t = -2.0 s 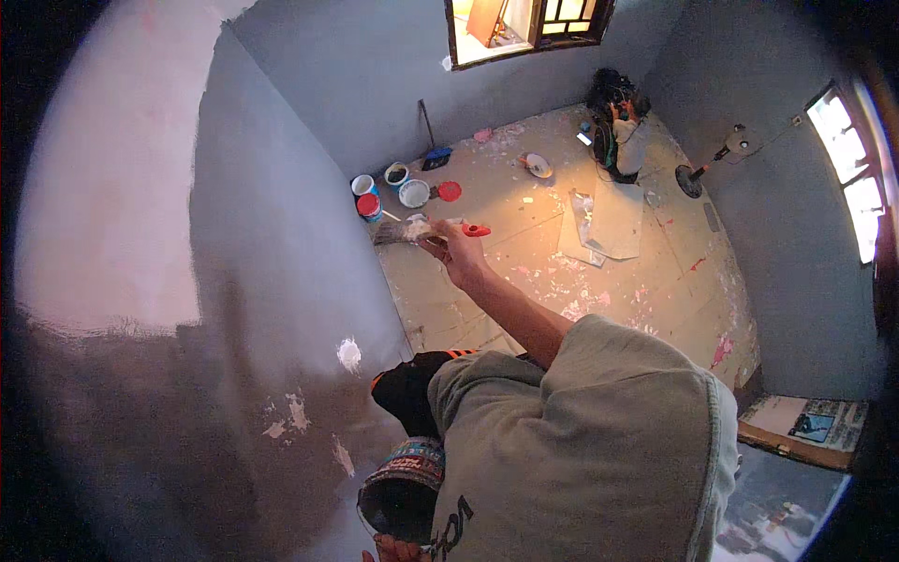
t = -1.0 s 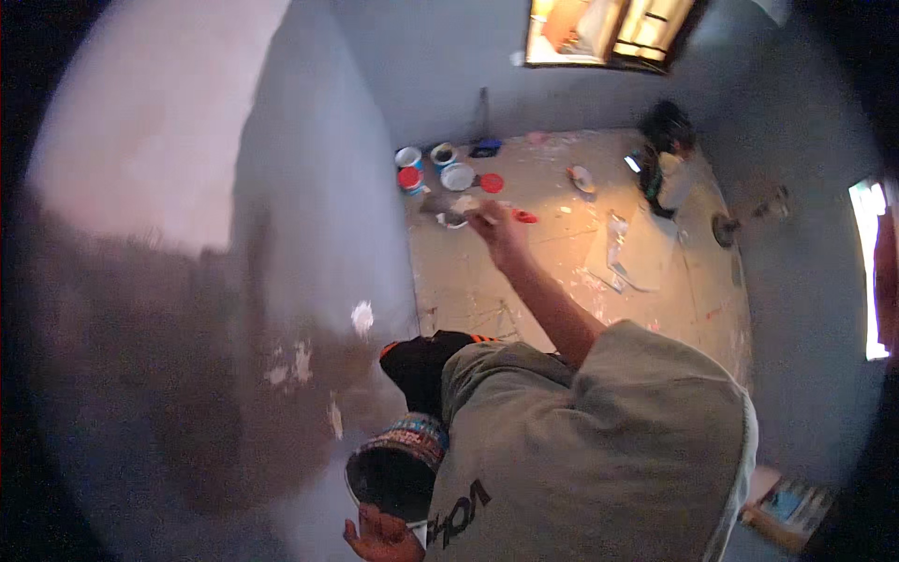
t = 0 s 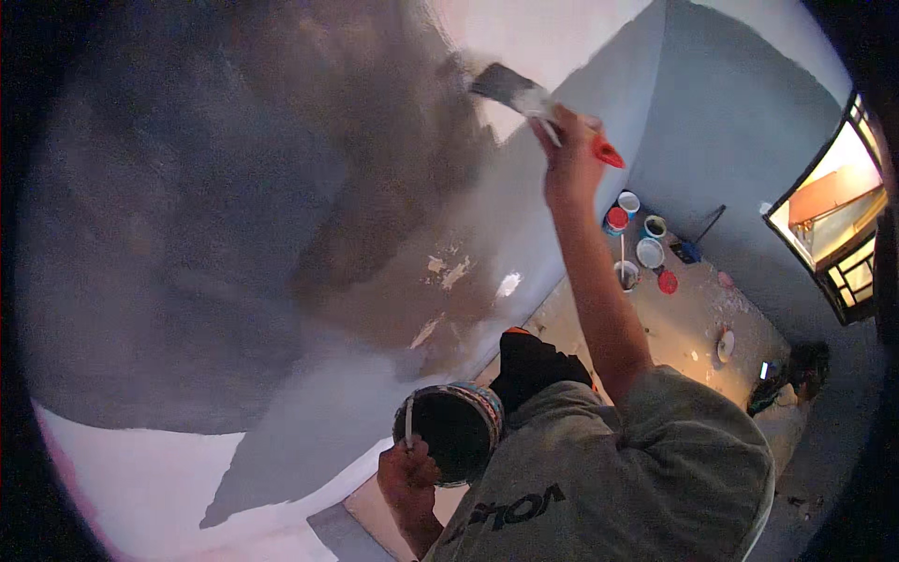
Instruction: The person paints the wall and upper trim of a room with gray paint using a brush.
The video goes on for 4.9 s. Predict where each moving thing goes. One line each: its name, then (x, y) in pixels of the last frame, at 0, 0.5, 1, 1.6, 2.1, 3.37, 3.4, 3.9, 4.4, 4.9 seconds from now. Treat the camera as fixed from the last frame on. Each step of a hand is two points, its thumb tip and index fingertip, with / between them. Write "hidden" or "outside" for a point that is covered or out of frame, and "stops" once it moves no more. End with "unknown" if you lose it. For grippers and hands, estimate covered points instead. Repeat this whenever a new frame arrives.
red-handled paintbrush: (541, 110) (495, 106) (501, 158) (505, 111) (499, 106) (469, 279) (465, 285) (453, 391) (443, 397) (436, 446)
small bucket of gray paint: (449, 433) (450, 429) (459, 409) (479, 355) (478, 363) (425, 432) (423, 443) (406, 475) (404, 468) (409, 475)
left hand: (402, 446)/(416, 444) (410, 445)/(420, 441) (395, 401)/(418, 393) (421, 354)/(445, 345) (425, 362)/(449, 353) (400, 383)/(416, 366) (399, 395)/(412, 376) (368, 425)/(382, 407) (354, 424)/(384, 416) (376, 436)/(400, 427)
right hand: (567, 119)/(568, 119) (516, 119)/(530, 122) (510, 147)/(522, 148) (518, 119)/(529, 121) (519, 119)/(529, 122) (487, 267)/(478, 262) (487, 273)/(479, 268) (437, 375)/(433, 366) (450, 393)/(446, 382) (445, 441)/(439, 431)

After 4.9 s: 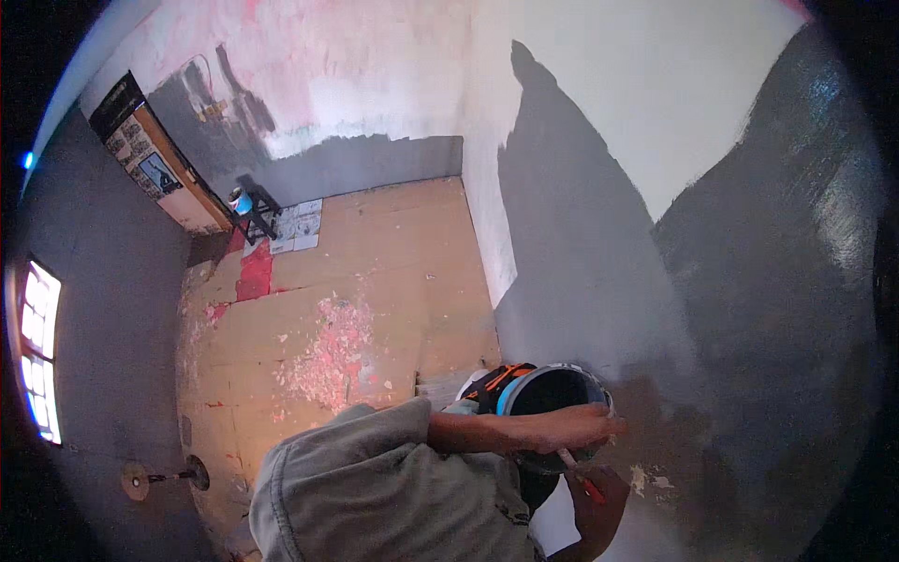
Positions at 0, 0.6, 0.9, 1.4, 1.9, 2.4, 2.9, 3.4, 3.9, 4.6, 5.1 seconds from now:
red-handled paintbrush: (569, 461) (553, 450) (554, 446) (552, 448) (547, 448) (583, 463) (584, 469) (594, 461) (584, 470) outside outside
small bucket of gray paint: (555, 414) (554, 404) (548, 402) (553, 403) (565, 402) (578, 412) (571, 407) (574, 392) (576, 425) outside outside
left hand: (619, 429)/(607, 445) (599, 425)/(600, 432) (590, 433)/(599, 427) (594, 437)/(607, 428) (602, 418)/(595, 425) (588, 407)/(571, 413) (580, 387)/(567, 396) (585, 370)/(579, 383) (617, 381)/(598, 395) (638, 548)/(617, 551) outside
right hand: (571, 477)/(581, 474) (550, 458)/(554, 450) (543, 444)/(552, 435) (545, 454)/(556, 443) (551, 453)/(554, 445) (590, 476)/(595, 471) (573, 484)/(590, 477) (598, 490)/(599, 473) (594, 483)/(592, 475) outside outside

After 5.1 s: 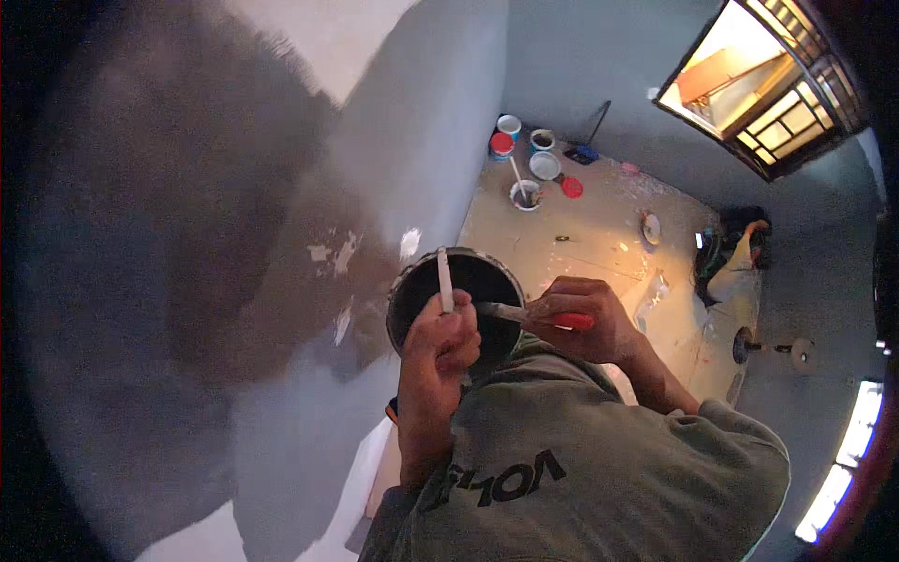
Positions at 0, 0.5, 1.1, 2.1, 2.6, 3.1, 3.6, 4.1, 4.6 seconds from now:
red-handled paintbrush: (525, 315) (545, 289) (540, 295) (543, 297) (534, 306) (541, 301) (546, 299) stops
small bucket of gray paint: (457, 313) (487, 289) (504, 286) (510, 290) (500, 297) (497, 294) (505, 293) stops
left hand: (437, 305)/(466, 294) (478, 268)/(503, 261) (454, 261)/(480, 261) (470, 273)/(491, 269) (463, 281)/(488, 277) (461, 283)/(488, 276) (465, 278)/(491, 276) (469, 281)/(490, 274) (464, 275)/(490, 273)
right hand: (538, 330)/(536, 316) (553, 306)/(550, 293) (550, 315)/(547, 302) (552, 316)/(550, 307) (551, 323)/(548, 315) (555, 317)/(550, 306) stops

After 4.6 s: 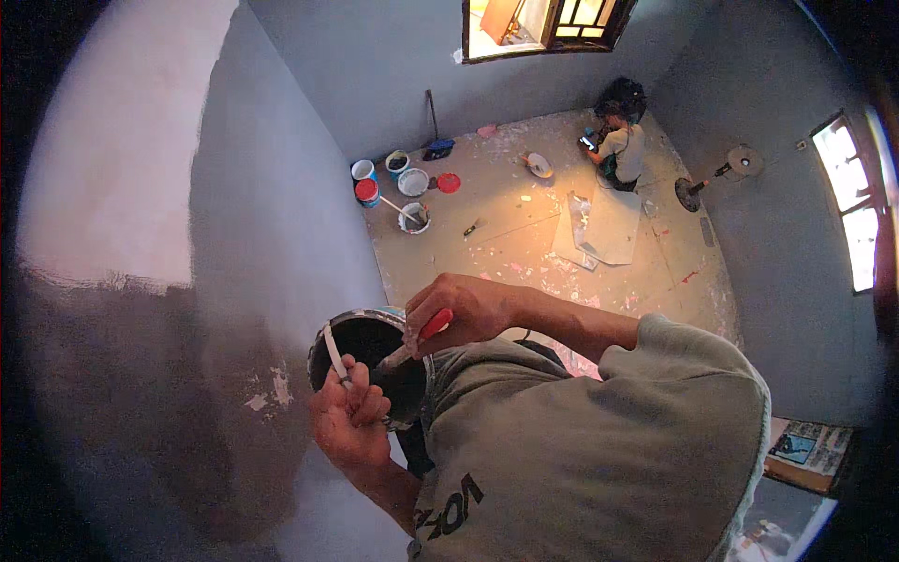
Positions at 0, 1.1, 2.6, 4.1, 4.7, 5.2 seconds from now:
red-handled paintbrush: (409, 347) (415, 343) (414, 349) (415, 342) (393, 322) (374, 303)
small bucket of gray paint: (369, 368) (372, 370) (371, 369) (345, 385) (337, 396) (337, 396)
left hand: (325, 380)/(347, 361) (322, 381)/(347, 361) (326, 377)/(345, 360) (342, 379)/(364, 360) (298, 391)/(343, 364) (285, 399)/(327, 373)
right hand: (429, 356)/(419, 350) (432, 351)/(424, 345) (431, 358)/(422, 349) (437, 347)/(422, 341) (382, 364)/(381, 355) (383, 301)/(375, 298)

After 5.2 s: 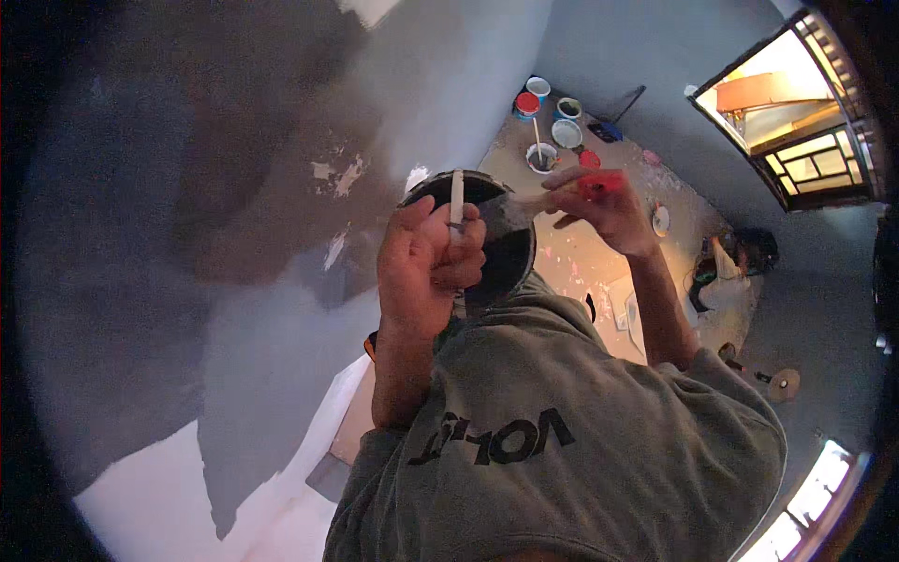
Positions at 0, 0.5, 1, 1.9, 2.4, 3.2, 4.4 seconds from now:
red-handled paintbrush: (548, 200) (567, 214) outside outside outside (394, 6) outside
small bucket of gray paint: (468, 239) (470, 223) (416, 218) (406, 198) (414, 171) (402, 176) (408, 175)
left hand: (417, 197)/(474, 212) (412, 185)/(463, 197) (344, 195)/(395, 189) (350, 178)/(382, 174) (352, 134)/(393, 133) (343, 147)/(379, 142) (354, 149)/(383, 148)
right hand: (559, 206)/(549, 196) (595, 220)/(597, 209) outside outside outside (394, 1)/(403, 8) outside

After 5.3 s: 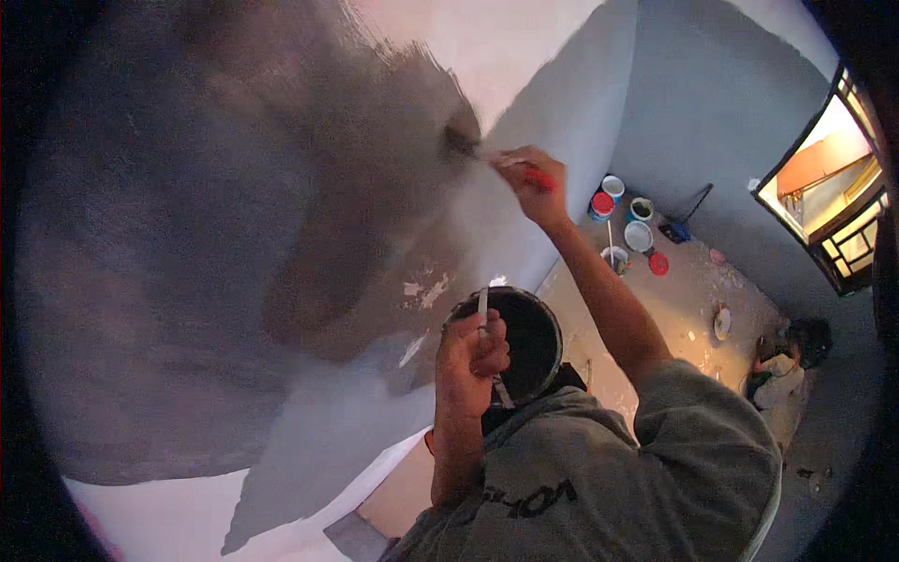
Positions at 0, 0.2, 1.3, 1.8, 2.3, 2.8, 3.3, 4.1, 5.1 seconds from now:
red-handled paintbrush: (496, 159) (518, 159) (488, 141) (507, 117) (616, 303) (610, 347) (561, 339) (580, 315) (577, 336)
small bucket of gray paint: (503, 347) (502, 343) (506, 343) (507, 346) (546, 337) (544, 355) (531, 326) (518, 339) (549, 344)
left hand: (463, 318)/(491, 317) (458, 319)/(486, 317) (467, 316)/(494, 315) (465, 319)/(493, 318) (486, 300)/(513, 306) (486, 320)/(515, 325) (492, 303)/(509, 307) (489, 312)/(527, 318) (487, 304)/(522, 313)
right hand: (500, 172)/(505, 171) (513, 165)/(519, 163) (489, 152)/(500, 157) (521, 120)/(524, 124) (622, 295)/(626, 296) (601, 352)/(611, 349) (564, 358)/(569, 351) (590, 315)/(593, 306) (575, 348)/(576, 338)

